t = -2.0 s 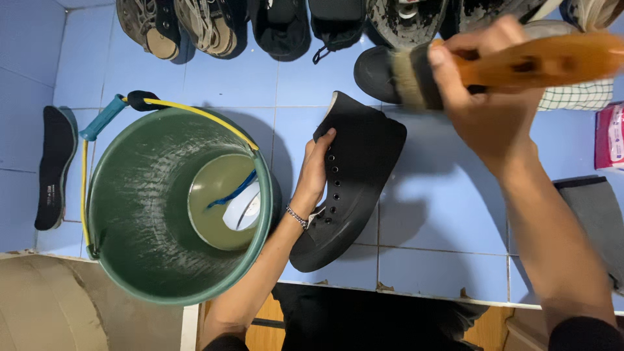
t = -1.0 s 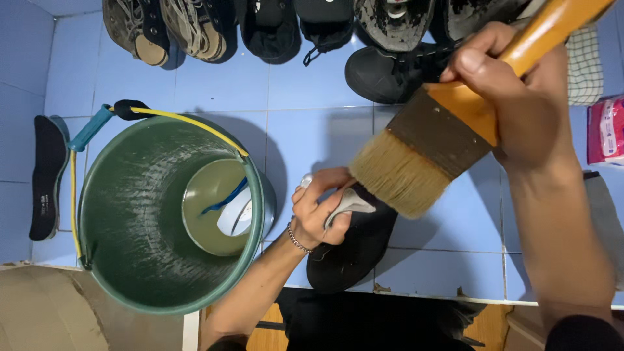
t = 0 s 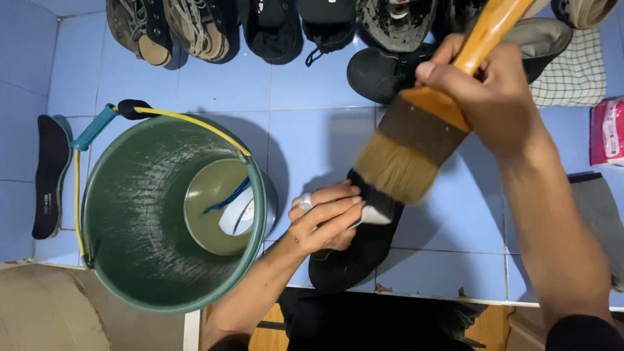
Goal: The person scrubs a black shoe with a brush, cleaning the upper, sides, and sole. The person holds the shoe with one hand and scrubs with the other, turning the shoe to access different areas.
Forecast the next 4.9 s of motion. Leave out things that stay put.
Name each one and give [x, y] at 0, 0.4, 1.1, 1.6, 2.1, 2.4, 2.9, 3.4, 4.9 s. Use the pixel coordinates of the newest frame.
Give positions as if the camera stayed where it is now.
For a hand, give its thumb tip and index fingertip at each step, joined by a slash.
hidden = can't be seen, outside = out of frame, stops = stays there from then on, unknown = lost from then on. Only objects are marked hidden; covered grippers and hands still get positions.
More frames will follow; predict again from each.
black high-top shoe without laces: [363, 229] [370, 214] [368, 210] [366, 218] [367, 216] [366, 210] [362, 222] [364, 213] [362, 212]
wide brush with orange handle: [441, 105] [493, 75] [491, 62] [452, 86] [507, 124] [455, 125] [489, 118] [465, 72] [453, 81]
left hand: [347, 222]/[364, 209] [347, 228]/[356, 206] [339, 204]/[354, 197] [345, 205]/[356, 196] [345, 210]/[354, 199] [336, 193]/[351, 193] [343, 210]/[353, 199] [340, 201]/[352, 195] [330, 190]/[348, 189]
right hand: [425, 71]/[434, 80] [493, 32]/[511, 50] [471, 38]/[489, 55] [432, 57]/[445, 75] [440, 108]/[464, 115] [416, 109]/[437, 124] [493, 69]/[492, 86] [449, 44]/[462, 68] [435, 55]/[445, 77]

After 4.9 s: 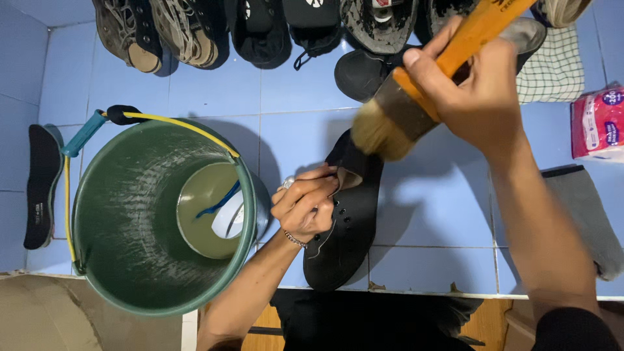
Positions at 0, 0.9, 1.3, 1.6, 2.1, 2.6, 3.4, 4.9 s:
black high-top shoe without laces: [350, 211] [349, 210] [349, 211] [347, 212] [350, 211] [351, 209] [347, 204] [332, 187]
wide brush with orange handle: [431, 80] [429, 78] [457, 107] [432, 98] [456, 103] [431, 80] [452, 65] [346, 231]
left hand: [318, 190]/[336, 189] [319, 190]/[336, 189] [321, 191]/[335, 190] [316, 187]/[330, 185] [321, 195]/[332, 191] [318, 190]/[332, 188] [320, 178]/[331, 176] [349, 170]/[324, 116]
right hand: [413, 55]/[423, 76] [419, 48]/[429, 65] [450, 66]/[456, 72] [415, 64]/[429, 76] [443, 60]/[456, 68] [417, 49]/[426, 67] [421, 54]/[435, 68] [322, 280]/[319, 272]

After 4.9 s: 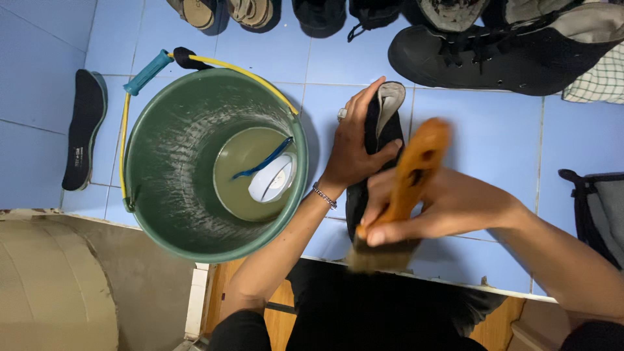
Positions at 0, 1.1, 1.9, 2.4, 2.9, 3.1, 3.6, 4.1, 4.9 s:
black high-top shoe without laces: [378, 161] [382, 168] [379, 166] [371, 170] [373, 159] [371, 165] [369, 156] [374, 171] [356, 198]
wide brush with orange handle: [400, 200] [399, 235] [404, 247] [413, 165] [399, 188] [408, 155] [401, 183] [512, 91] [384, 184]
left hand: [399, 145]/[381, 86] [380, 130]/[380, 106] [368, 134]/[380, 108] [352, 127]/[368, 107] [354, 130]/[371, 111] [351, 127]/[369, 111] [346, 127]/[360, 110] [341, 125]/[354, 108] [349, 129]/[365, 116]
right hand: [372, 244]/[364, 239] [374, 274]/[380, 267] [394, 287]/[391, 280] [383, 197]/[391, 199] [366, 215]/[374, 216] [378, 181]/[399, 193] [377, 215]/[380, 210] [461, 108]/[473, 109] [407, 209]/[376, 177]

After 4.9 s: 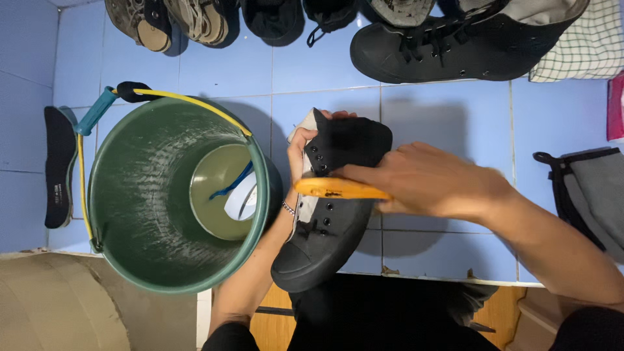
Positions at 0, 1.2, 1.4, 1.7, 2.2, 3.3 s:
black high-top shoe without laces: [331, 207] [335, 137] [338, 136] [333, 148] [370, 177] [363, 183]
wide brush with orange handle: [356, 190] [438, 146] [435, 150] [428, 160] [487, 105] [485, 135]
left hand: [316, 138]/[331, 123] [282, 176]/[304, 141] [280, 161]/[310, 129] [277, 134]/[300, 113] [357, 132]/[367, 148] [371, 150]/[344, 164]
right hand: [382, 213]/[347, 184] [386, 156]/[423, 158] [387, 157]/[418, 166] [396, 150]/[401, 179] [468, 41]/[462, 94] [504, 132]/[475, 130]

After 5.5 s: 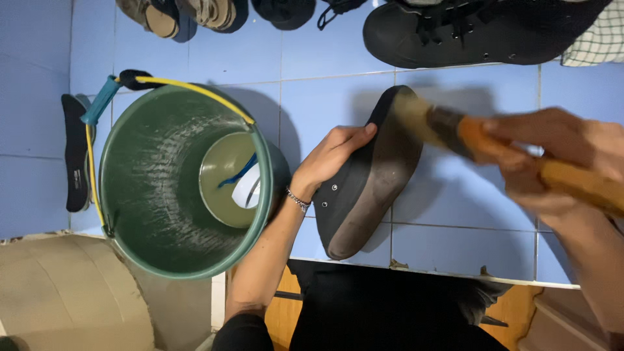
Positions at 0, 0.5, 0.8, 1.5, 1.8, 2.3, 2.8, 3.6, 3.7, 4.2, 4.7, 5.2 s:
black high-top shoe without laces: [371, 173] [369, 170] [366, 171] [365, 168] [366, 173] [368, 180] [369, 181] [371, 181] [368, 181] [369, 184] [367, 185] [363, 184]
wide brush with orange handle: [497, 151] [423, 287] [479, 166] [492, 126] [507, 103] [515, 116] [510, 123] [520, 122] [510, 123] [531, 121] [539, 73] [493, 56]
left hand: [373, 130]/[356, 156] [370, 127]/[365, 154] [368, 124]/[367, 156] [365, 125]/[359, 151] [371, 137]/[353, 156] [385, 149]/[355, 162] [381, 146]/[349, 156] [383, 147]/[357, 163] [382, 147]/[353, 159] [381, 152]/[371, 160] [379, 153]/[386, 117] [369, 150]/[386, 122]
right hand: [488, 151]/[488, 154] [396, 294]/[399, 283] [489, 176]/[474, 170] [509, 101]/[511, 132] [574, 56]/[559, 74] [569, 73]/[552, 100] [544, 85]/[530, 120] [564, 83]/[536, 114] [560, 82]/[528, 114] [554, 89]/[532, 114] [469, 87]/[450, 77] [444, 67]/[432, 62]

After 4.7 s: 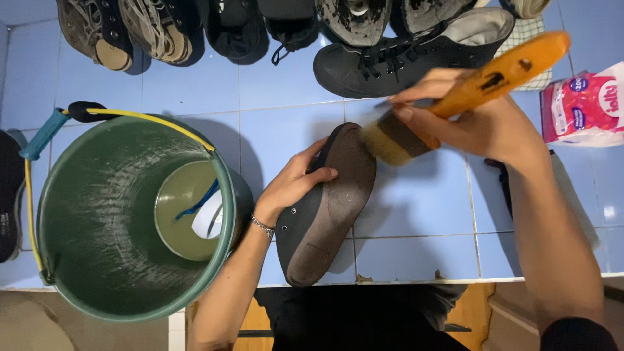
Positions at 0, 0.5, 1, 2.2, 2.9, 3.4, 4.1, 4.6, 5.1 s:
wide brush with orange handle: [453, 102] [418, 90] [422, 85] [437, 83] [446, 76] [436, 77] [451, 93] [454, 73] [435, 93]
left hand: [336, 174]/[339, 141] [327, 172]/[340, 146] [325, 175]/[339, 146] [319, 178]/[332, 144] [323, 180]/[337, 144] [325, 179]/[336, 144] [322, 183]/[337, 142] [319, 183]/[332, 139] [325, 186]/[341, 145]
right hand: [403, 114]/[388, 106] [382, 98]/[373, 94] [384, 94]/[377, 100] [405, 82]/[396, 85] [409, 71]/[406, 73] [397, 79]/[399, 79] [402, 81]/[403, 86] [418, 77]/[410, 76] [409, 91]/[400, 94]

